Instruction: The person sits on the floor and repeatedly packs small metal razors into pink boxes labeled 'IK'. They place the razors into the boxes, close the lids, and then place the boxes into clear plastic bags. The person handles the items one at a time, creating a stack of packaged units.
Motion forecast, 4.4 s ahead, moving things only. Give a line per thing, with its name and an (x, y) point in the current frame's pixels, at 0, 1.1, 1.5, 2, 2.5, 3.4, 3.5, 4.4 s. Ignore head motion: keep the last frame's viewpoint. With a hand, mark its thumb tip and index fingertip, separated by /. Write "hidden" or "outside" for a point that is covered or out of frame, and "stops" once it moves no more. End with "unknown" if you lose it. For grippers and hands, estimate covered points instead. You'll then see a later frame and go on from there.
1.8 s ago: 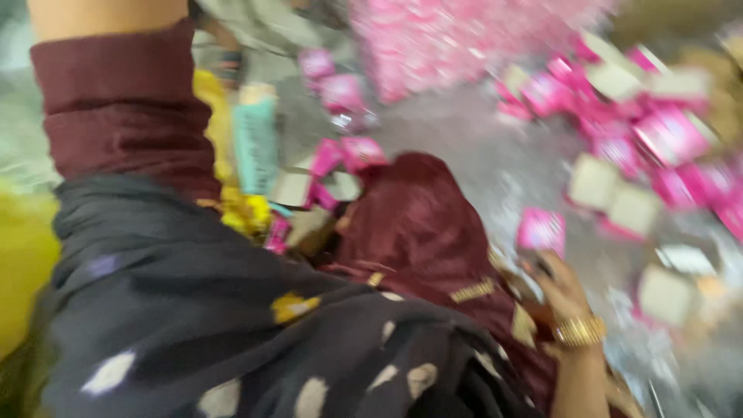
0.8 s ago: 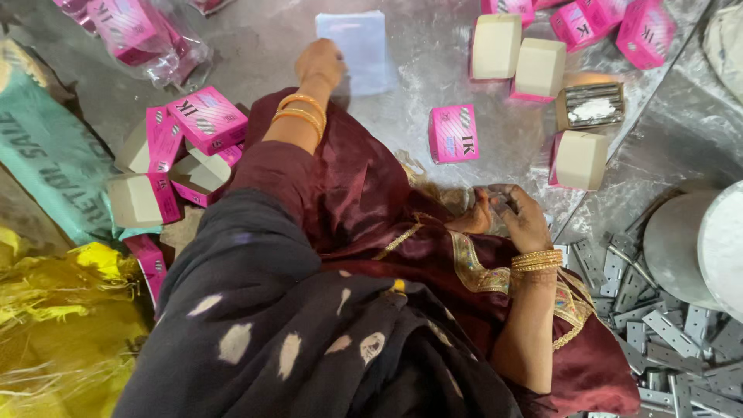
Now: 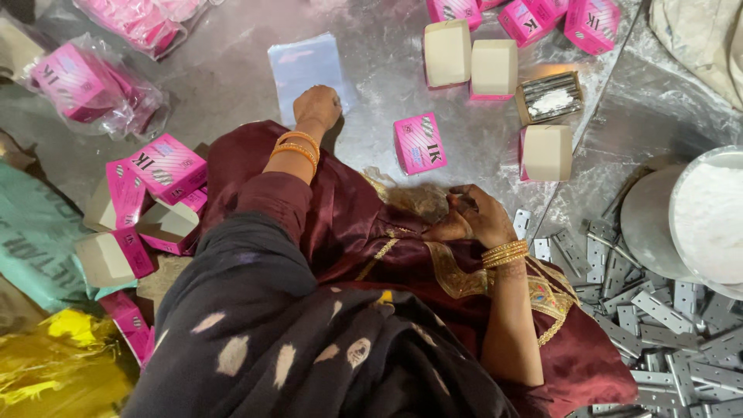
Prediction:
clear plastic bag: hidden hidden (464, 131) (527, 181) (478, 237) (463, 250) (449, 231) (429, 162)
left hand: (333, 107)/(332, 107) (334, 91)/(331, 89) (466, 125)/(464, 121) (543, 160)/(506, 152) (524, 196)/(482, 175) (449, 197)/(450, 205) (444, 182)/(444, 189) (414, 130)/(412, 135)
right hand: (455, 204)/(455, 191) (461, 205)/(462, 195) (502, 191)/(528, 156) (551, 175)/(554, 175) (536, 191)/(538, 177) (507, 204)/(496, 205) (496, 201)/(489, 201) (450, 144)/(452, 155)

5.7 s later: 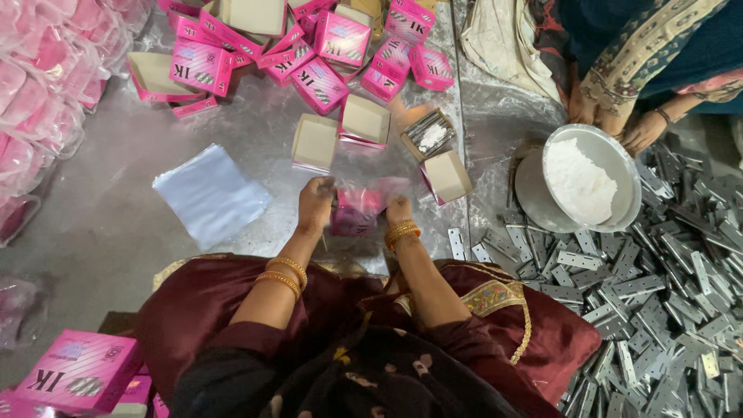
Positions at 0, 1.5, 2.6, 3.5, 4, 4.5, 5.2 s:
pink IK box: (355, 211) (368, 195) (177, 161) (85, 245) (95, 257) stops
clear plastic bag: (361, 201) (368, 199) (183, 160) (89, 242) (103, 255) stops
brown cardboard tray of metal pieces: (430, 135) (430, 135) (430, 135) (430, 135) (430, 135) (430, 135) (411, 128)
left hand: (334, 188)/(333, 179) (341, 191)/(333, 198) (204, 159)/(188, 157) (146, 214)/(124, 201) (313, 209)/(307, 189) (335, 226)/(329, 205) (329, 217)/(320, 191)
right hand: (386, 188)/(381, 191) (405, 179)/(405, 191) (477, 264)/(492, 260) (539, 285)/(556, 287) (582, 315)/(591, 316) (550, 254)/(564, 246) (391, 154)/(432, 112)

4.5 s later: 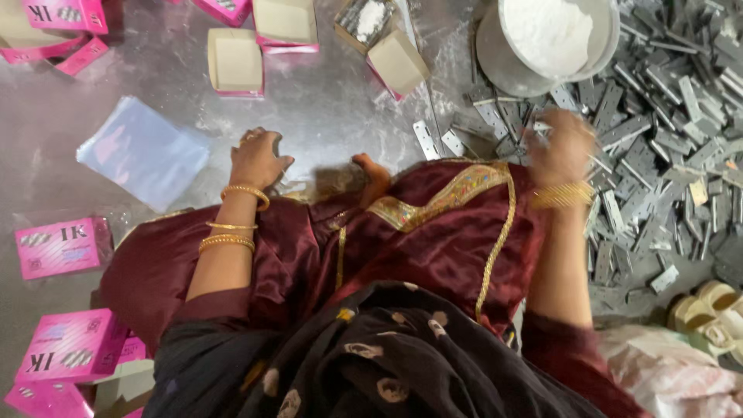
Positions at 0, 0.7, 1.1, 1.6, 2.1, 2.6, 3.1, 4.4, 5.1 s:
brown cardboard tray of metal pieces: (366, 20) (360, 27) (305, 122) (292, 120) (283, 120) (274, 124) hidden hidden hidden
pink IK box: (398, 64) (398, 64) (392, 82) (356, 99) (378, 105) (303, 122) (280, 120) (294, 121) (293, 121)
left hand: (292, 162)/(279, 141) (281, 154)/(263, 127) (281, 149)/(263, 135) (282, 163)/(266, 107) (280, 133)/(244, 95) (258, 111)/(242, 105) (227, 100)/(239, 104) (234, 97)/(246, 105) (229, 94)/(260, 110)
right hand: (527, 135)/(542, 122) (335, 61)/outside (346, 116)/(361, 63) (381, 88)/(377, 85) (354, 130)/(392, 86) (316, 153)/(301, 94) (280, 156)/(268, 82) (271, 151)/(261, 77) (268, 144)/(251, 90)

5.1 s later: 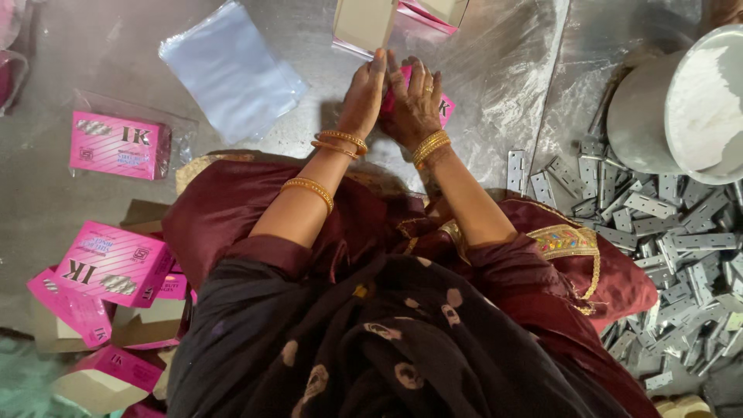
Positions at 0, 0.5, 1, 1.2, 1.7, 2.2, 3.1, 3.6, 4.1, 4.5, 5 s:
pink IK box: (416, 100) (407, 100) (412, 104) (410, 107) (406, 106) (408, 111) (421, 114) (438, 101) stops
left hand: (379, 50)/(392, 75) (377, 52)/(387, 72) (387, 54)/(390, 79) (385, 55)/(391, 77) (369, 52)/(369, 60) (382, 56)/(376, 73) (348, 71)/(328, 61) (265, 70)/(248, 57) (273, 81)/(257, 71) (280, 80)/(250, 69) (269, 75)/(258, 79)
right hand: (376, 112)/(394, 52) (370, 115)/(397, 57) (375, 113)/(411, 47) (378, 92)/(416, 39) (365, 112)/(386, 56) (383, 107)/(397, 63) (424, 82)/(451, 72) (494, 138)/(512, 115) (471, 136)/(483, 105) (472, 140)/(480, 107) (467, 135)/(474, 106)

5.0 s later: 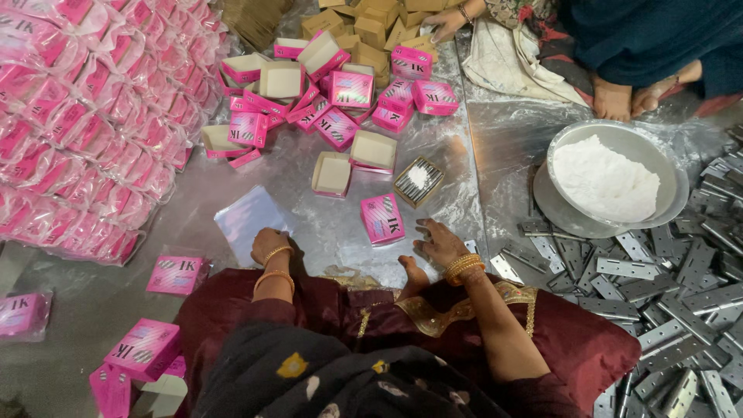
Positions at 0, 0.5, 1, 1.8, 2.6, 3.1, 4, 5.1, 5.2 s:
clear plastic bag: hidden (260, 213) (411, 229) (406, 244) (408, 243) (412, 274) (419, 264) (381, 231) (384, 230)
left hand: (285, 233)/(279, 237) (257, 209)/(255, 214) (417, 212)/(407, 205) (411, 192)/(398, 210) (414, 204)/(409, 210) (424, 231)/(402, 241) (406, 210)/(399, 214) (361, 211)/(363, 208) (363, 212)/(364, 212)
right hand: (417, 242)/(419, 222) (414, 241)/(416, 221) (419, 229)/(412, 209) (424, 210)/(420, 204) (428, 213)/(426, 195) (425, 214)/(420, 212) (444, 202)/(437, 204) (411, 213)/(403, 213) (412, 210)/(402, 211)

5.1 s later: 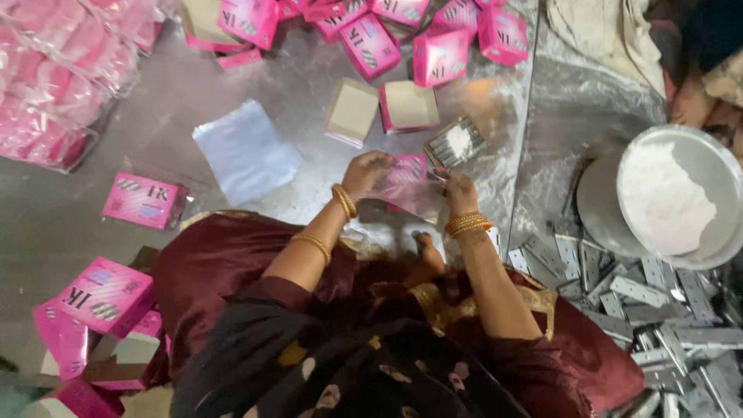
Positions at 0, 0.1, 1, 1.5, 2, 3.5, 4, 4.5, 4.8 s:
pink IK box: (407, 182) (407, 182) (402, 186) (400, 187) (397, 190) (398, 175) (389, 209) (407, 210) (423, 206)
clear plastic bag: (407, 188) (409, 184) (404, 182) (406, 176) (405, 168) (406, 168) (402, 198) (412, 198) (421, 195)
left hand: (390, 161)/(393, 158) (391, 160)/(391, 159) (383, 155)/(388, 150) (393, 157)/(398, 155) (385, 160)/(387, 172) (372, 174)/(374, 170) (410, 211)/(399, 171) (406, 211)/(411, 184) (417, 214)/(417, 183)
right hand: (446, 174)/(436, 172) (445, 169)/(434, 167) (436, 162)/(428, 158) (443, 183)/(435, 183) (431, 180)/(424, 189) (429, 192)/(428, 191) (430, 203)/(425, 203) (475, 227)/(476, 227) (462, 223)/(459, 217)

